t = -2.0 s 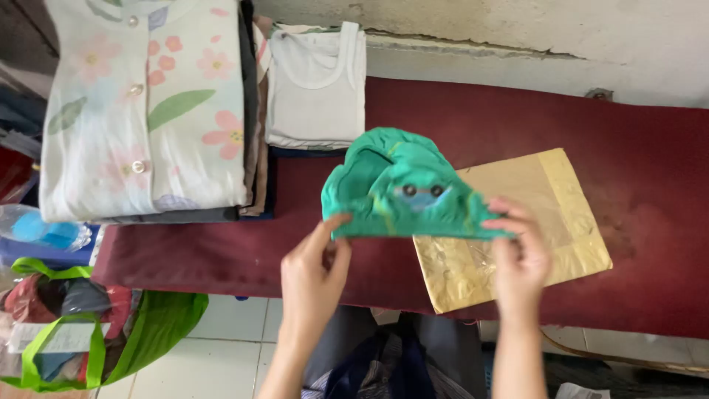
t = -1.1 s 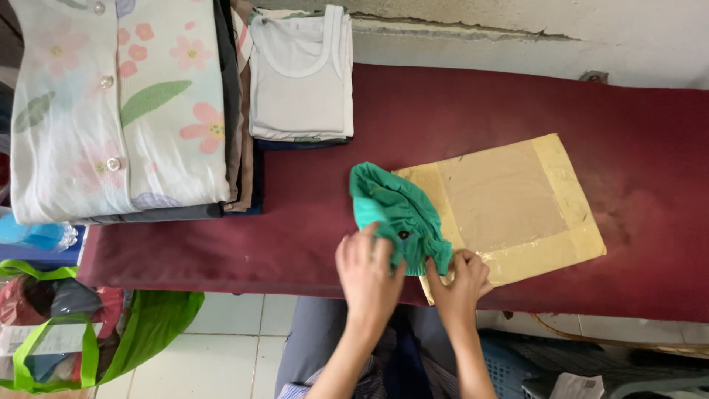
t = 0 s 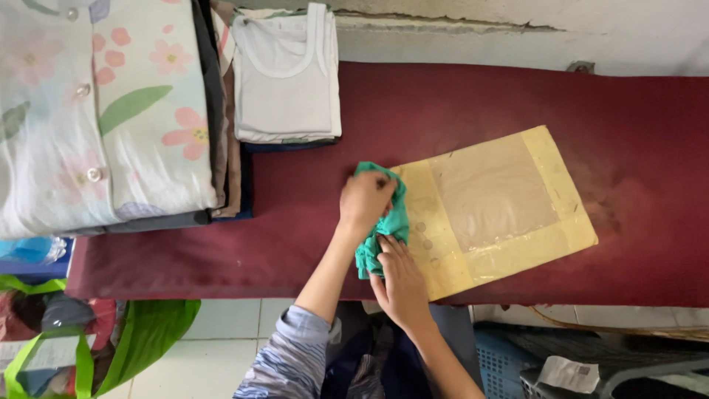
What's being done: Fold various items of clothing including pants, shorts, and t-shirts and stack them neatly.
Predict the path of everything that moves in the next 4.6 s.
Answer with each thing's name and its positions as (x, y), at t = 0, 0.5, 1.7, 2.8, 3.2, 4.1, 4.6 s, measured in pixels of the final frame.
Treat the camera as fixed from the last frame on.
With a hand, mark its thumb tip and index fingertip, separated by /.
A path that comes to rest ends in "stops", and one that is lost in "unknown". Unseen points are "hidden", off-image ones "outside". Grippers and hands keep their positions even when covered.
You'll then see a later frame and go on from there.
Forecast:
small green underpants: (383, 219) (376, 213) (356, 226) (281, 177) (278, 176) (279, 169) (279, 169)
left hand: (395, 180)/(391, 191) (368, 217)/(372, 196) (317, 267)/(316, 250) (277, 171)/(249, 179) (311, 182)/(277, 167) (385, 249)/(381, 214) (391, 252)/(382, 215)
right hand: (372, 271)/(380, 254) (364, 278)/(374, 242) (366, 247)/(362, 232) (366, 243)/(359, 236) (363, 244)/(356, 239) (368, 277)/(365, 256) (356, 288)/(357, 257)

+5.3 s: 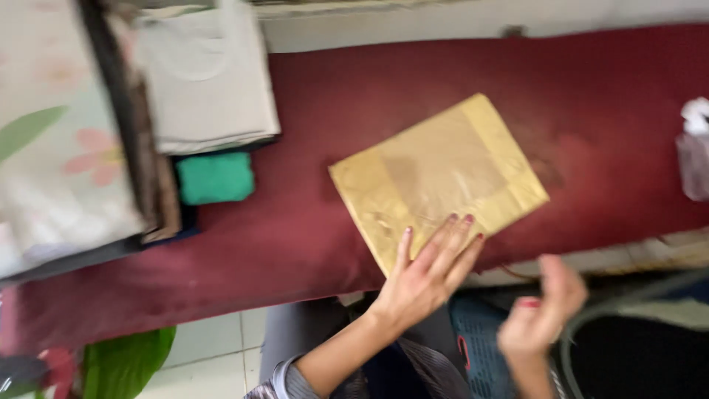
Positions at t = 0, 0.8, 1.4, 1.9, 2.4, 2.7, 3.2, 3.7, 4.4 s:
black pants: (654, 360) (684, 360) (699, 365) outside outside outside outside outside (425, 197)
dark green laundry basket: (642, 344) (680, 379) (695, 379) (702, 378) outside (695, 381) outside stops
left hand: (455, 271)/(477, 234) (534, 334)/(534, 321) (527, 332)/(521, 320) (536, 325)/(548, 307) (574, 355)/(541, 344) (559, 335)/(527, 323) (600, 386)/(622, 308) (429, 185)/(425, 160) (312, 247)/(286, 232)
right hand: (527, 297)/(549, 261) outside/(658, 391) outside (622, 394)/(691, 376) (635, 386)/(678, 370) outside/(681, 384) unknown

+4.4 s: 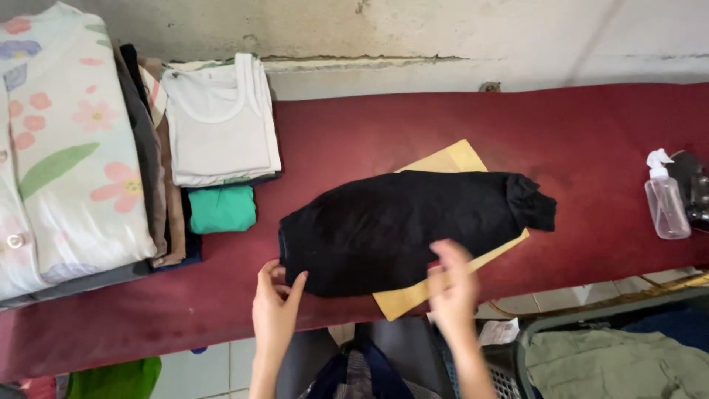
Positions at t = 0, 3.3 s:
black pants: (404, 229) (444, 125)
left hand: (302, 276)/(278, 261) outside

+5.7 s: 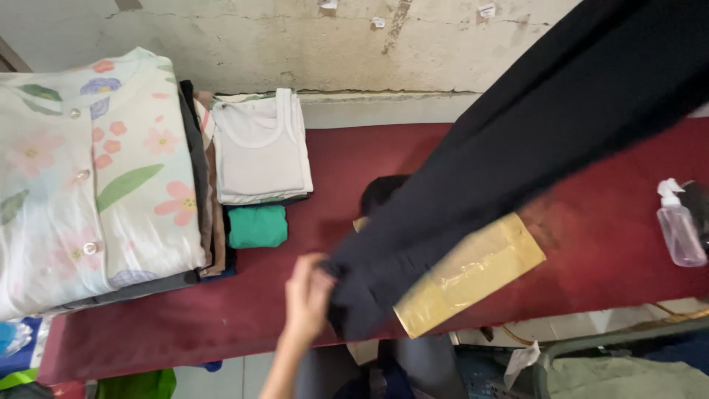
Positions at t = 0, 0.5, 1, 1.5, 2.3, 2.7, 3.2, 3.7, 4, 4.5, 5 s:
black pants: (510, 155) (563, 181) (423, 223) (394, 259) (400, 257) (401, 259) (397, 261) stops
left hand: (336, 279)/(331, 262) (413, 292)/(408, 281) (272, 312)/(273, 318) (287, 305)/(259, 291) (290, 313)/(281, 296) (287, 308)/(289, 304) (295, 310)/(278, 301) (313, 316)/(305, 292) (313, 311)/(304, 293) (214, 300)/(216, 298) (237, 301)/(233, 300)

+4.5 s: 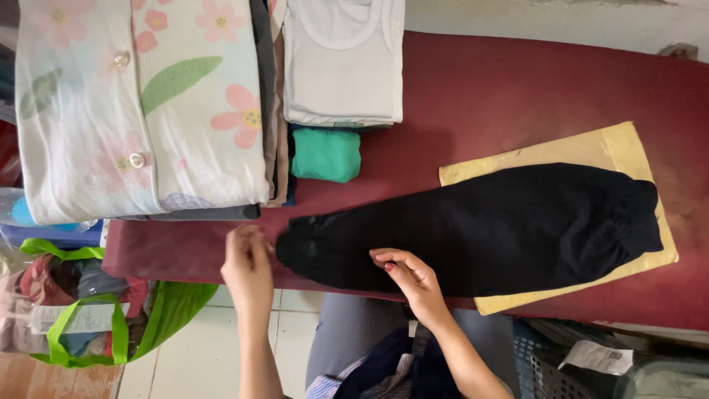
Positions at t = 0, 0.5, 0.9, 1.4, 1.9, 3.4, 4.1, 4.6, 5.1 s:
black pants: (476, 233) (475, 233) (473, 235) (468, 237) (467, 239) (502, 214) (504, 225) (499, 222) (497, 226)
left hand: (258, 238)/(261, 235) (284, 246)/(280, 244) (278, 250)/(273, 249) (331, 244)/(320, 211) (319, 260)/(310, 240) (328, 267)/(316, 269) (319, 260)/(313, 260) (272, 248)/(266, 247) (281, 246)/(273, 234)
right hand: (389, 267)/(379, 259) (388, 266)/(378, 259) (387, 265)/(375, 258) (467, 241)/(493, 201) (625, 196)/(617, 146) (707, 163)/outside (698, 232)/(703, 214) outside outside

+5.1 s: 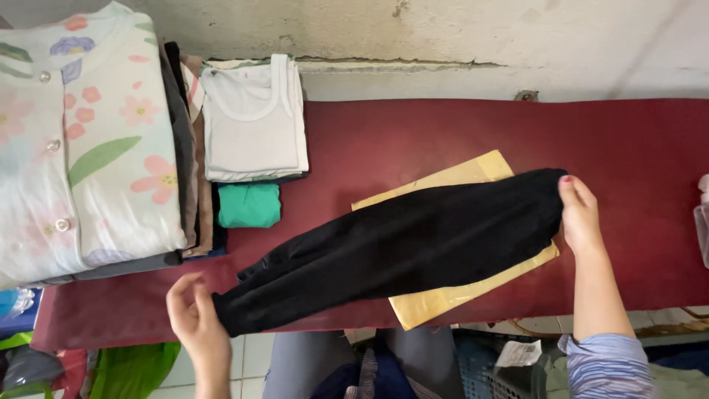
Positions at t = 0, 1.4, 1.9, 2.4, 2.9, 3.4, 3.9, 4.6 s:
black pants: (399, 244) (391, 247) (400, 241) (385, 252) (383, 250) (383, 252) (381, 252) (433, 248)
left hand: (210, 285)/(202, 275) (242, 276)/(216, 260) (340, 273)/(311, 236) (318, 277)/(294, 239) (415, 310)/(422, 287) (413, 288)/(413, 267) (238, 305)/(205, 301) (396, 285)/(370, 245)
right hand: (561, 177)/(551, 174) (529, 176)/(534, 179) (455, 210)/(467, 183) (454, 299)/(441, 267) (478, 289)/(474, 279) (445, 278)/(441, 269) (431, 270)/(435, 258) (434, 276)/(420, 273)

